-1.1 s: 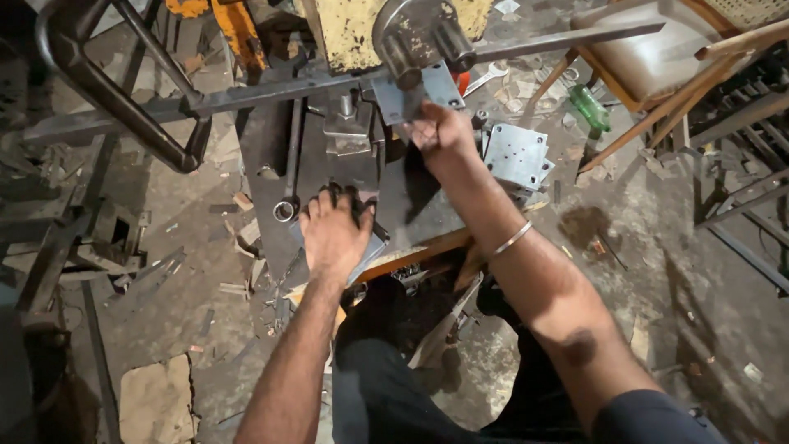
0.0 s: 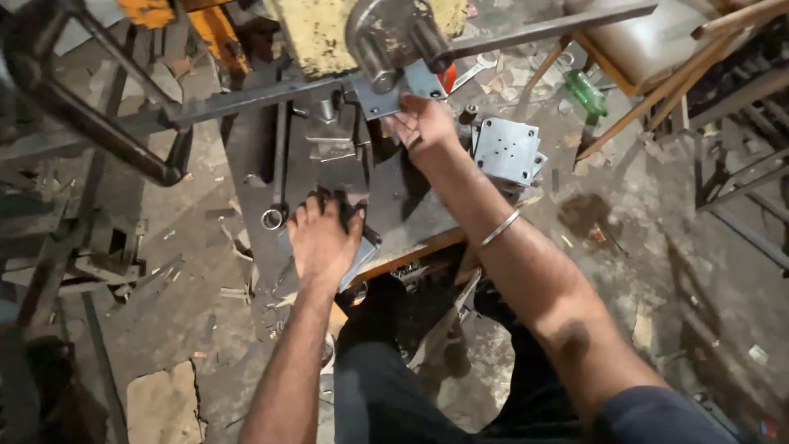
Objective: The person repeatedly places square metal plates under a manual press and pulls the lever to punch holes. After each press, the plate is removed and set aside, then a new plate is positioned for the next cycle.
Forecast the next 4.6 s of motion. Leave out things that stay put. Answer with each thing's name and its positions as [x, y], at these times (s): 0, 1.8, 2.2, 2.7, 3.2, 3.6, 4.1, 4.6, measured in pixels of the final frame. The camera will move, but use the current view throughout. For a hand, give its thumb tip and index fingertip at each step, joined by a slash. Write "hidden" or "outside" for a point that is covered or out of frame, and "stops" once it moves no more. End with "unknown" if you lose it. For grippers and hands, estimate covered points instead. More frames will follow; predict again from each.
square metal plate with holes: [398, 89] hidden [532, 150] [523, 155] [525, 144] stops
square metal plate with holes: [339, 245] [339, 245] [339, 245] [339, 245] [382, 254] [431, 151] [407, 95] [411, 93]
left hand: [358, 216]/[331, 202] [393, 210]/[376, 201] [367, 224]/[337, 217] [381, 283]/[338, 203] [405, 316]/[406, 222] [368, 234]/[340, 210] [369, 224]/[343, 201] [368, 222]/[342, 200]
right hand: [408, 95]/[407, 92] [613, 130]/[622, 141] [567, 127]/[569, 141] [534, 172]/[553, 180] [425, 251]/[420, 259] [457, 160]/[456, 156] [424, 104]/[428, 102] [422, 102]/[424, 97]

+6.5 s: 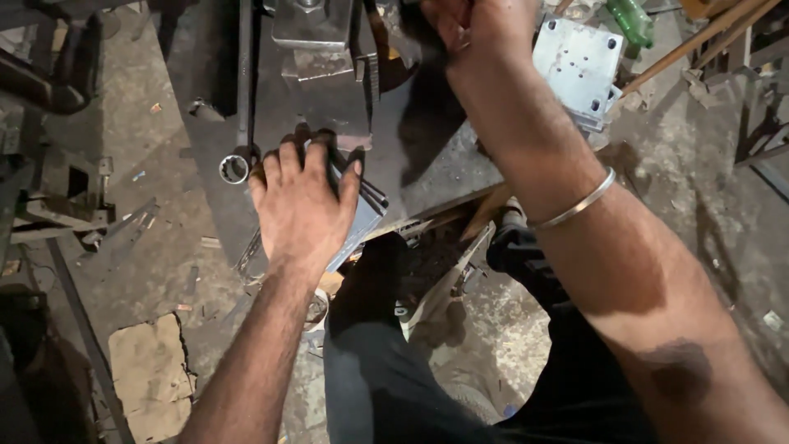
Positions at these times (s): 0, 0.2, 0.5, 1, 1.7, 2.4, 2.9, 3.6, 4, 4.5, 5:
square metal plate with holes: hidden hidden outside outside [415, 3] [427, 11] [443, 152] [462, 66] [428, 10] outside [403, 0]
left hand: [355, 168]/[319, 138] [355, 169]/[319, 134] [354, 170]/[317, 138] [348, 171]/[316, 141] [354, 180]/[321, 153] [356, 190]/[327, 163] [406, 186]/[407, 177] [348, 172]/[333, 165] [350, 179]/[309, 151] stops
right hand: outside outside outside outside [424, 13]/outside [436, 22]/[442, 11] [478, 174]/[471, 153] [480, 85]/[480, 91] [439, 19]/[438, 17] [423, 5]/[420, 6] [409, 11]/[410, 1]

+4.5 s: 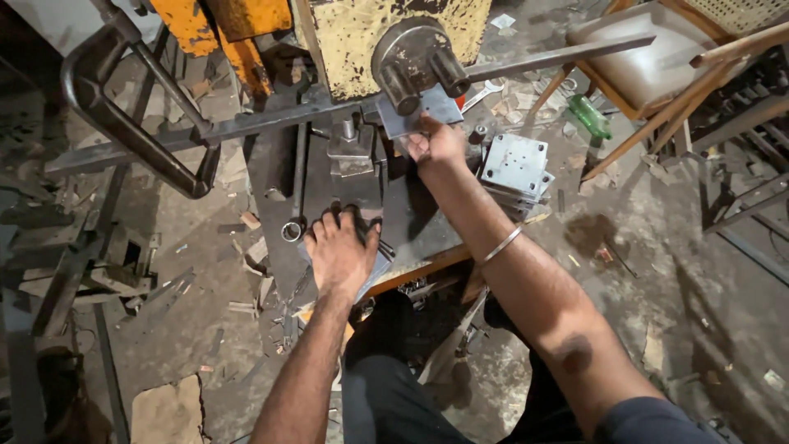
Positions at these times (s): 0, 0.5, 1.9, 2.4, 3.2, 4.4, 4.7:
square metal plate with holes: [418, 107] [412, 111] [416, 112] [418, 114] [443, 216] [409, 107] [412, 111]
left hand: [376, 228]/[346, 211] [376, 228]/[346, 208] [380, 229]/[349, 211] [405, 211]/[390, 194] [418, 202]/[426, 203] [361, 229]/[338, 207] [362, 228]/[339, 204]
right hand: [425, 114]/[423, 114] [416, 118]/[417, 112] [423, 115]/[421, 114] [426, 121]/[422, 120] [466, 235]/[457, 233] [420, 112]/[417, 114] [420, 116]/[418, 114]

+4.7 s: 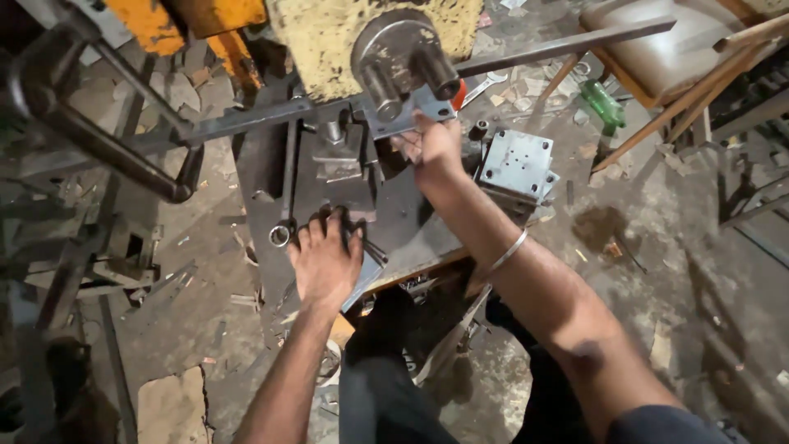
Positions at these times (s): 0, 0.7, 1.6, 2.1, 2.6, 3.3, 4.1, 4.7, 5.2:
square metal plate with holes: [409, 107] [407, 105] [414, 112] [413, 221] [422, 268] [419, 112] [412, 109] [408, 112] [410, 115]
left hand: [358, 235]/[334, 209] [358, 235]/[333, 211] [366, 239]/[343, 213] [405, 240]/[394, 206] [411, 240]/[419, 240] [368, 237]/[342, 221] [364, 239]/[339, 223] [366, 239]/[339, 225] [366, 237]/[339, 218]
right hand: [418, 113]/[416, 110] [416, 110]/[412, 109] [421, 115]/[414, 119] [454, 218]/[448, 231] [463, 271]/[459, 261] [430, 126]/[425, 126] [419, 117]/[417, 113] [412, 119]/[413, 117] [407, 120]/[404, 118]

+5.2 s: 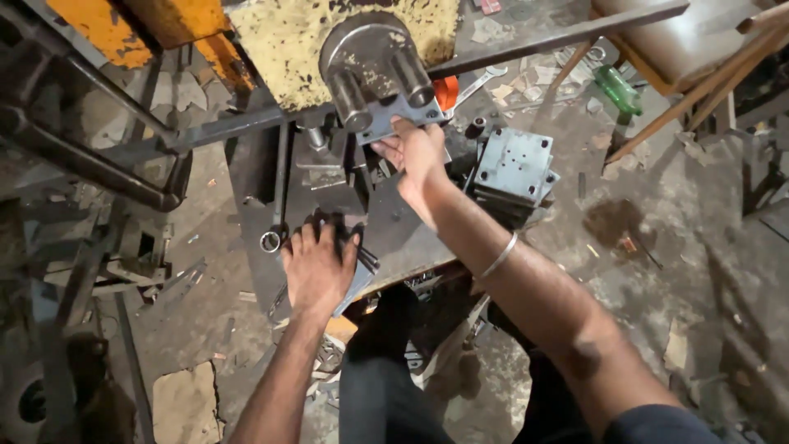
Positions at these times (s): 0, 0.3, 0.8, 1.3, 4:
square metal plate with holes: [398, 115] [393, 112] [398, 108] [399, 112] [522, 192]

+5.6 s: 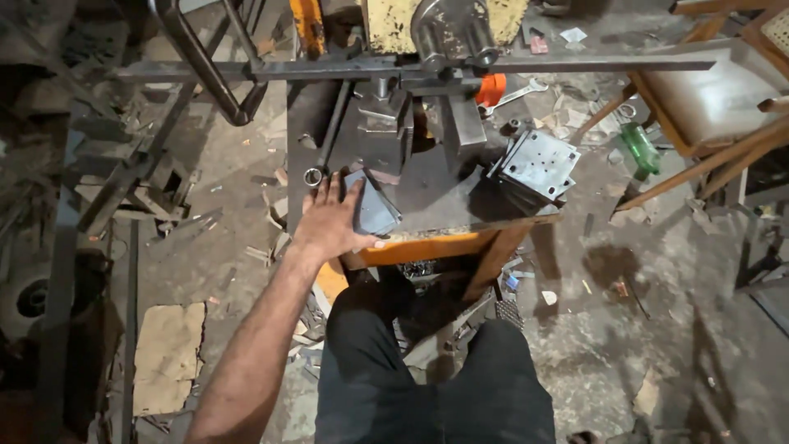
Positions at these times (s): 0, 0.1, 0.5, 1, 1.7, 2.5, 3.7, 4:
square metal plate with holes: [364, 207] [364, 207] [401, 223] [472, 241] [463, 92] [457, 77] stops
left hand: [375, 246]/[357, 177] [378, 249]/[358, 176] [403, 274]/[405, 182] [426, 258]/[427, 185] [395, 184]/[375, 162] [394, 179]/[371, 168] [393, 182]/[373, 163] [395, 179]/[374, 162]

